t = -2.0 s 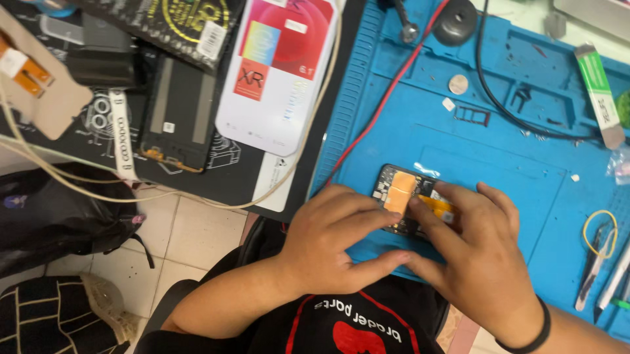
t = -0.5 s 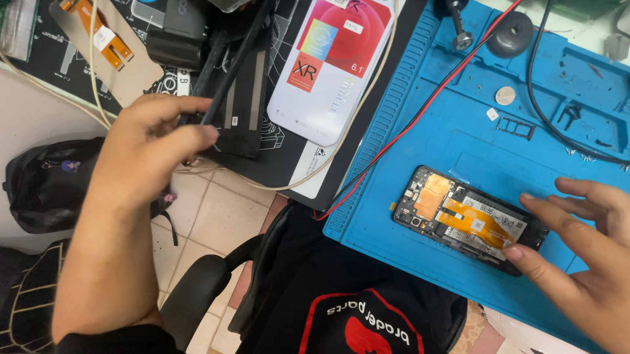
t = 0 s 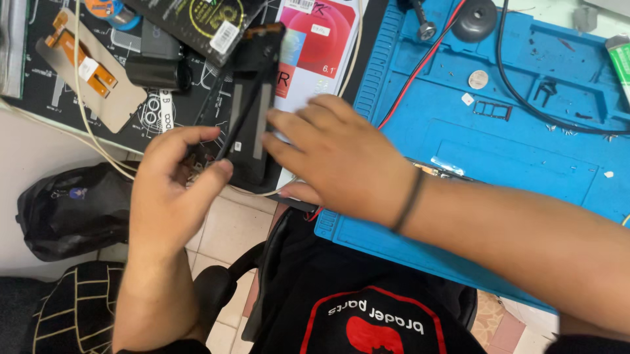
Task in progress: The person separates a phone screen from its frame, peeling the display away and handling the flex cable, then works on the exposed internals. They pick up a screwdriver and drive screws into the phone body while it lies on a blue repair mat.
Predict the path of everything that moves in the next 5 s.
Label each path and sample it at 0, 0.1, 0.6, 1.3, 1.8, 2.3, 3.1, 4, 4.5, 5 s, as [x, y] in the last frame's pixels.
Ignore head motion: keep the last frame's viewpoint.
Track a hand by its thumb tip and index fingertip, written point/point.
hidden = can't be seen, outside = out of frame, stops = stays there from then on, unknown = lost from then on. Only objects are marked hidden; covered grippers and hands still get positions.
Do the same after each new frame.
smartphone body with orange flex cable: [448, 174] [448, 174] [448, 174] [448, 174] [448, 174] [472, 200] [552, 163] [599, 192] outside [609, 205]
black phone midframe: [239, 103] [241, 101] [208, 88] [483, 197] [374, 175] [309, 161] [379, 162] [488, 178] [520, 194] [515, 194]
black phone back cover: [252, 123] [255, 125] [281, 70] stops
left hand: [227, 167]/[216, 134] [229, 174]/[219, 141] [233, 199]/[180, 140] [406, 256]/[407, 158] [350, 262]/[362, 145] [322, 254]/[316, 142] [386, 257]/[384, 144] [475, 278]/[469, 158] [493, 304]/[525, 179] [494, 310]/[535, 197]
right hand: [292, 200]/[270, 139] [273, 183]/[249, 123] [314, 134]/[304, 96] [462, 207]/[453, 199] [462, 214]/[479, 184] [454, 243]/[471, 167] [544, 193]/[534, 173] [545, 232]/[550, 190] [518, 259]/[507, 207] [495, 264]/[505, 220]

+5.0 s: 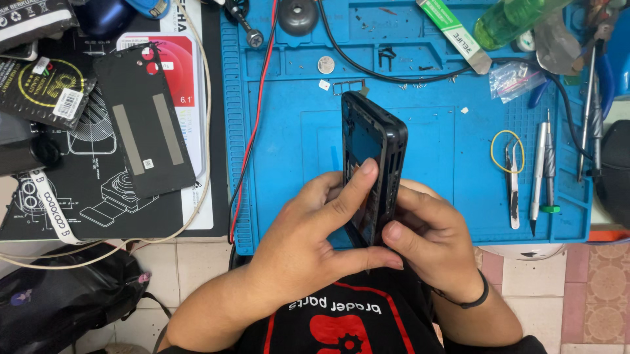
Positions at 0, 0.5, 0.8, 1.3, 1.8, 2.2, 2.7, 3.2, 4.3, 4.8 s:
smartphone body with orange flex cable: [379, 167] [366, 151] [365, 181] [377, 188] [369, 202] [361, 199] [366, 198] [363, 199] [328, 184] [309, 166]
black phone midframe: [368, 167] [356, 151] [365, 181] [378, 179] [368, 200] [361, 196] [366, 194] [363, 197] [329, 183] [310, 165]
left hand: [391, 273]/[375, 166] [352, 207]/[346, 146] [341, 223]/[346, 161] [330, 211]/[341, 174] [351, 221]/[357, 187] [365, 235]/[360, 176] [364, 218]/[361, 167] [343, 211]/[337, 152] [322, 168]/[313, 108] [298, 146]/[284, 93]
right hand: [391, 229]/[387, 187] [355, 230]/[363, 178] [429, 171]/[458, 114] [415, 185]/[435, 152] [379, 220]/[393, 179] [374, 210]/[397, 174] [391, 211]/[410, 178] [381, 237]/[444, 185] [343, 207]/[391, 215] [339, 224]/[385, 228]

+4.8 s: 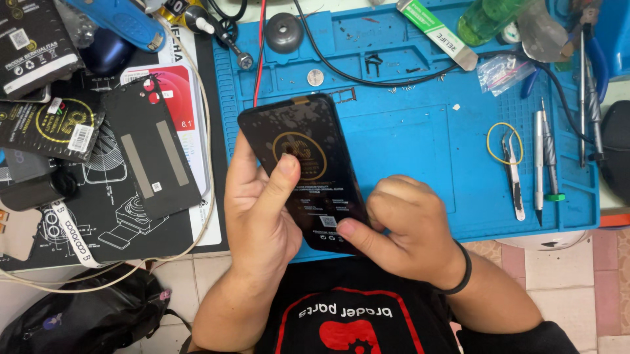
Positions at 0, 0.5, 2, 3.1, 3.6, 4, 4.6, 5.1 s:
smartphone body with orange flex cable: [307, 175] [329, 190] [351, 212] [340, 214] [338, 198] [317, 197] [320, 208] [295, 181]
black phone midframe: [307, 175] [329, 190] [351, 212] [340, 214] [338, 198] [317, 197] [320, 208] [295, 181]
left hand: [292, 158]/[276, 109] [286, 191]/[281, 155] [337, 227]/[328, 196] [338, 229]/[325, 198] [334, 206]/[299, 129] [306, 181]/[269, 117] [309, 184]/[278, 122] [271, 162]/[234, 106]
right hand: [340, 228]/[385, 229] [397, 229]/[432, 205] [399, 231]/[405, 199] [367, 227]/[375, 186] [354, 205]/[406, 202] [335, 228]/[385, 217] [335, 236]/[386, 229] [341, 253]/[389, 240]

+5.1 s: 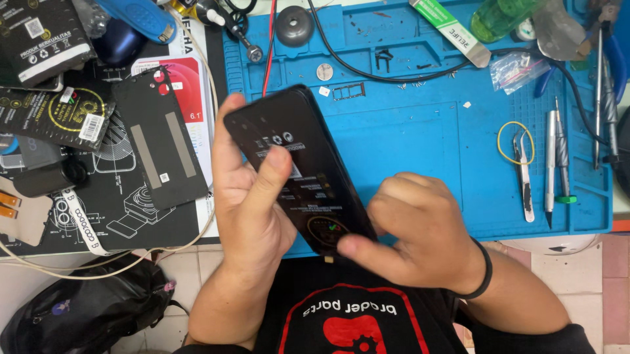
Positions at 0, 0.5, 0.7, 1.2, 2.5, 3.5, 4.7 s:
smartphone body with orange flex cable: [300, 172] [269, 163] [383, 245] [408, 182] [347, 163] [361, 264] [251, 149]
black phone midframe: [300, 172] [269, 163] [383, 245] [408, 177] [345, 163] [360, 261] [251, 149]
left hand: [277, 153]/[241, 96] [258, 167]/[186, 115] [375, 317]/[363, 244] [338, 237]/[321, 173] [357, 209]/[335, 153] [318, 277]/[324, 257] [275, 186]/[268, 160]
right hand: [344, 246]/[393, 235] [360, 217]/[380, 200] [423, 195]/[370, 205] [436, 194]/[419, 150] [377, 246]/[355, 160] [365, 220]/[343, 244] [328, 89]/[322, 77]

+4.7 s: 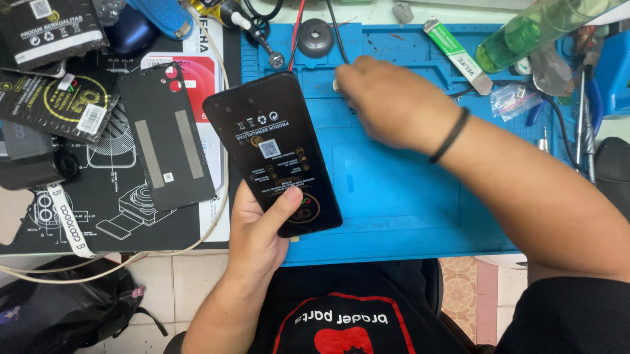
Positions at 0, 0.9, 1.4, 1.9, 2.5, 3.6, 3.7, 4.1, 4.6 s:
smartphone body with orange flex cable: [274, 154] [277, 153] [277, 124] [327, 136] [376, 147] [381, 144] [381, 142] [375, 137] [389, 143]
black phone midframe: [274, 154] [277, 153] [277, 124] [327, 136] [376, 147] [381, 144] [381, 142] [375, 137] [389, 143]
black SIM tray: hidden hidden hidden [411, 200] [417, 218] [424, 222] [421, 219] [428, 218] [428, 224]
white SIM card: hidden [352, 109] [360, 124] [405, 201] [403, 219] [407, 219] [405, 218] [411, 217] [412, 224]
left hand: [296, 193]/[289, 166] [298, 189]/[290, 163] [306, 176]/[278, 130] [340, 176]/[321, 132] [381, 186]/[363, 143] [386, 187]/[369, 144] [386, 187]/[369, 146] [384, 186]/[363, 137] [389, 191]/[374, 145]
right hand: [351, 101]/[346, 88] [356, 112]/[358, 104] [362, 125]/[360, 112] [412, 198]/[409, 189] [402, 225]/[404, 197] [408, 223]/[415, 211] [408, 220]/[411, 210] [409, 222]/[413, 209] [411, 229]/[419, 222]

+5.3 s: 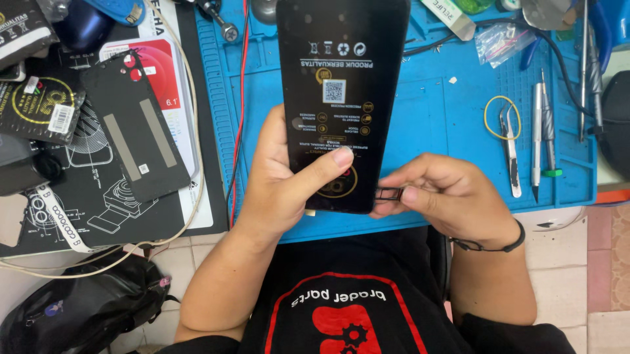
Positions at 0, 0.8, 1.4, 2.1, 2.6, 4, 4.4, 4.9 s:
smartphone body with orange flex cable: [338, 103] [382, 177] [458, 136] [421, 167] [378, 157] [377, 136] stops
black phone midframe: [338, 103] [382, 178] [457, 136] [420, 168] [378, 157] [380, 132] stops
dark-handled precision screwdriver: [596, 90] [596, 90] [596, 90] [596, 90] [596, 90] [596, 90] [607, 53] [530, 93]
left hand: [342, 154]/[327, 109] [351, 184]/[370, 168] [327, 165]/[315, 132] [277, 59]/[265, 51] [331, 192]/[326, 106] [322, 188]/[298, 129] stops
right hand: [408, 191]/[390, 183] [449, 146]/[401, 131] [517, 146]/[510, 110] [470, 178]/[461, 138] [409, 195]/[420, 116] [613, 112]/[620, 108] [612, 72]/[617, 46] [517, 95]/[534, 74]

